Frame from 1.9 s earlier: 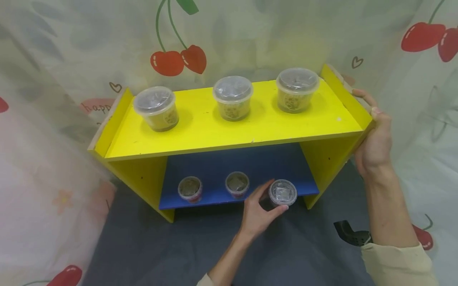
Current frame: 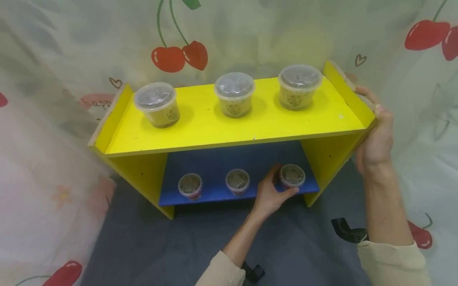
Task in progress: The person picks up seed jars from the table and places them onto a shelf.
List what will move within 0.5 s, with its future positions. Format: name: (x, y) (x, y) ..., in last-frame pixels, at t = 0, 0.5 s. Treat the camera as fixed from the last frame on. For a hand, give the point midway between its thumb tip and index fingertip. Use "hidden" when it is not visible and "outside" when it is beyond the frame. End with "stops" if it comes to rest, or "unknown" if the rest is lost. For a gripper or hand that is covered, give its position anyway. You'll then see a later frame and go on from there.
right hand: (361, 98) (356, 108)

